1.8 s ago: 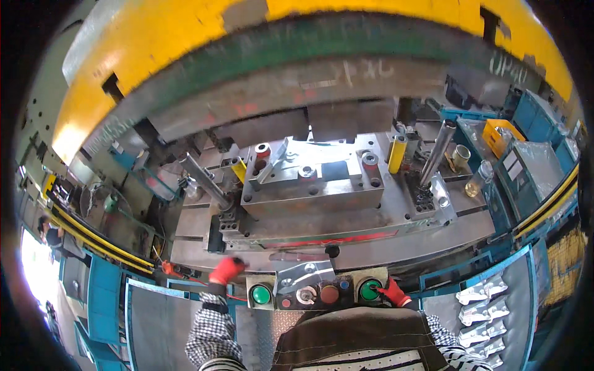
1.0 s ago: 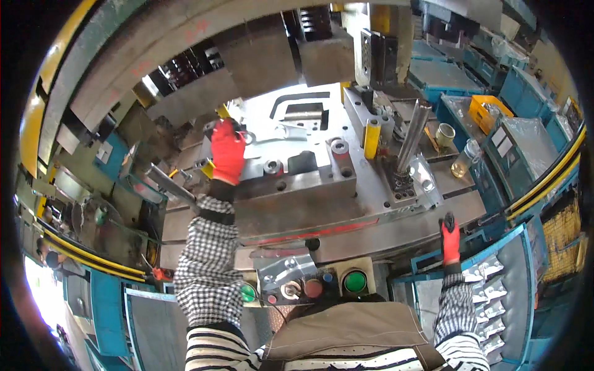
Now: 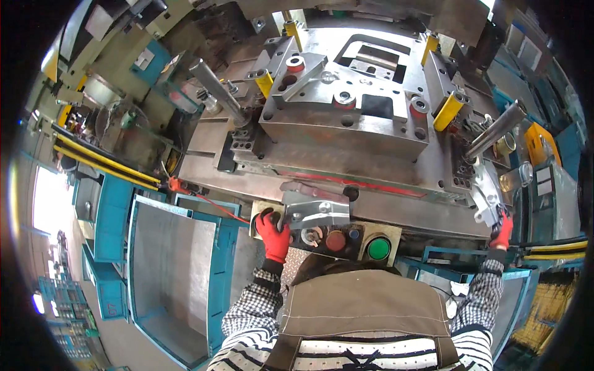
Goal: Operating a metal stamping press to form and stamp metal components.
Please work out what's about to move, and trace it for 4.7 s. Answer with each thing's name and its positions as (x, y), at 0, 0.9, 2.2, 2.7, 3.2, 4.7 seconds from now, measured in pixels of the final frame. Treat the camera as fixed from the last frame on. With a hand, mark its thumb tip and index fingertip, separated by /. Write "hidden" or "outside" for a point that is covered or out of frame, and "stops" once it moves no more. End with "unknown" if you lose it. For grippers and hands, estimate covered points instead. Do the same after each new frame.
stamped silver metal bracket: (485, 193) (356, 71) (357, 88) (357, 88) hidden (279, 200)
left hand: (285, 220)/(275, 208) (260, 229)/(250, 218) (267, 226)/(254, 211) (269, 223)/(256, 208) (268, 225)/(254, 212) (225, 195)/(229, 179)
right hand: (502, 212)/(501, 206) (408, 67)/(404, 65) (376, 251)/(396, 235) (379, 251)/(399, 235) (376, 250)/(394, 235) (482, 197)/(485, 198)

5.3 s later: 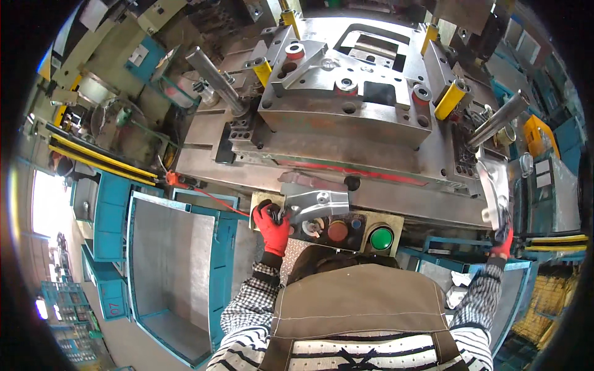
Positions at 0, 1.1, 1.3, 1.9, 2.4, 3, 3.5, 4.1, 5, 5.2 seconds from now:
stamped silver metal bracket: (493, 190) (361, 71) (356, 70) (349, 69) (349, 69) (349, 69) (350, 67) (350, 66) (292, 190) (324, 201)
left hand: (283, 214)/(271, 202) (236, 236)/(224, 227) (236, 228)/(225, 218) (252, 208)/(233, 196) (262, 220)/(252, 209) (263, 219)/(249, 207) (267, 217)/(258, 205) (311, 53)/(300, 37) (240, 193)/(243, 174) (291, 210)/(287, 195)
right hand: (499, 224)/(504, 217) (394, 70)/(385, 66) (385, 67)/(387, 70) (377, 136)/(375, 119) (375, 241)/(396, 224) (376, 239)/(395, 222) (379, 240)/(399, 223) (399, 237)/(408, 229) (480, 182)/(484, 184) (491, 177)/(495, 178)

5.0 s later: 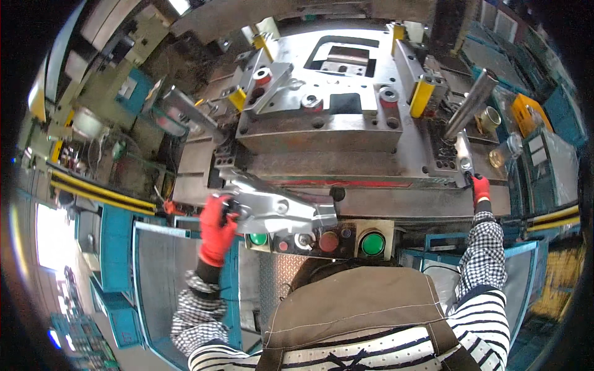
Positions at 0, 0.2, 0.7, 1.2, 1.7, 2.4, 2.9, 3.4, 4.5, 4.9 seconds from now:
stamped silver metal bracket: (274, 206) (308, 214) stops
stamped silver metal bracket: (463, 158) (470, 155) (484, 209) (338, 78) (324, 88) (323, 87) (323, 87) hidden (318, 84) (253, 114)
left hand: (227, 214)/(227, 196) (279, 226)/(273, 212) (276, 235)/(264, 218) (269, 236)/(258, 220) (242, 255)/(230, 244) (261, 237)/(245, 224) (260, 239)/(244, 227) (264, 239)/(249, 229) (285, 70)/(271, 57) (201, 130)/(193, 110)
right hand: (466, 173)/(471, 174) (477, 165)/(481, 166) (498, 223)/(499, 211) (380, 68)/(373, 64) (346, 85)/(357, 72) (372, 245)/(390, 223) (370, 243)/(389, 221) (372, 244)/(392, 224) (460, 211)/(471, 205) (466, 178)/(475, 176)

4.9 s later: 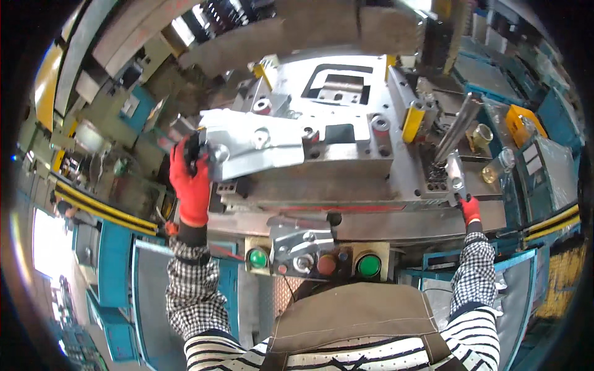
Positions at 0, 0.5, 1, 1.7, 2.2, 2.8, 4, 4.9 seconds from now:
stamped silver metal bracket: (252, 144) (309, 234) (305, 239) (311, 238) (304, 240) (300, 243) stops
stamped silver metal bracket: (455, 176) (463, 175) (470, 231) (327, 106) (307, 116) (307, 116) hidden (311, 117)
left hand: (203, 158)/(195, 139) (278, 250)/(269, 236) (277, 255)/(263, 239) (284, 247)/(271, 235) (278, 250)/(261, 235) (249, 259)/(241, 251) (253, 257)/(249, 252) (283, 104)/(272, 93)
right hand: (460, 196)/(468, 193) (476, 184)/(479, 182) (490, 248)/(489, 239) (360, 97)/(357, 100) (333, 146)/(335, 131) (366, 266)/(379, 244) (368, 265)/(386, 245) (435, 248)/(440, 242)

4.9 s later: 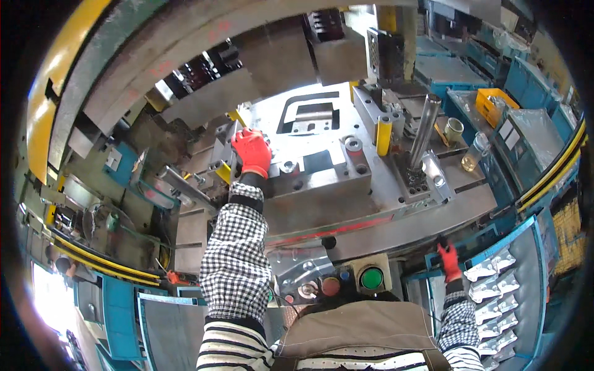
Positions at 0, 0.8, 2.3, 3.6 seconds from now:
stamped silver metal bracket: (293, 149) (301, 272) (310, 262) (302, 268)
stamped silver metal bracket: (435, 177) (440, 177) (315, 137) (297, 151)
left hand: (266, 142)/(254, 133) (270, 287)/(263, 274) (288, 273)/(272, 261) (267, 296)/(254, 289)
right hand: (436, 247)/(440, 241) (446, 192)/(448, 194) (340, 129)/(339, 130) (372, 284)/(381, 262)

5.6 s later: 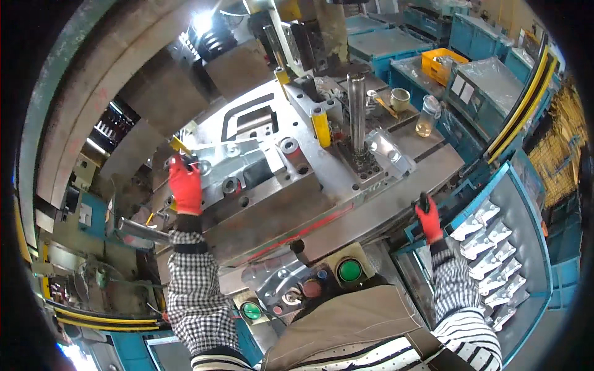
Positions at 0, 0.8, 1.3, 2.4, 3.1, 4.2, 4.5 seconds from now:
stamped silver metal bracket: (227, 158) (289, 266) (288, 271) stops
stamped silver metal bracket: (390, 153) (405, 146) (446, 188) (249, 160) (241, 161) stops
left hand: (192, 164)/(180, 155) (265, 290)/(255, 284) (267, 298)/(256, 287) (245, 315)/(231, 311) (257, 301)/(241, 295) (256, 303)/(240, 296) (233, 290)/(227, 284)
right hand: (413, 207)/(422, 194) (419, 149)/(421, 149) (472, 199)/(470, 184) (264, 150)/(268, 130) (360, 270)/(370, 246) (356, 269)/(366, 248) (358, 268)/(363, 248)

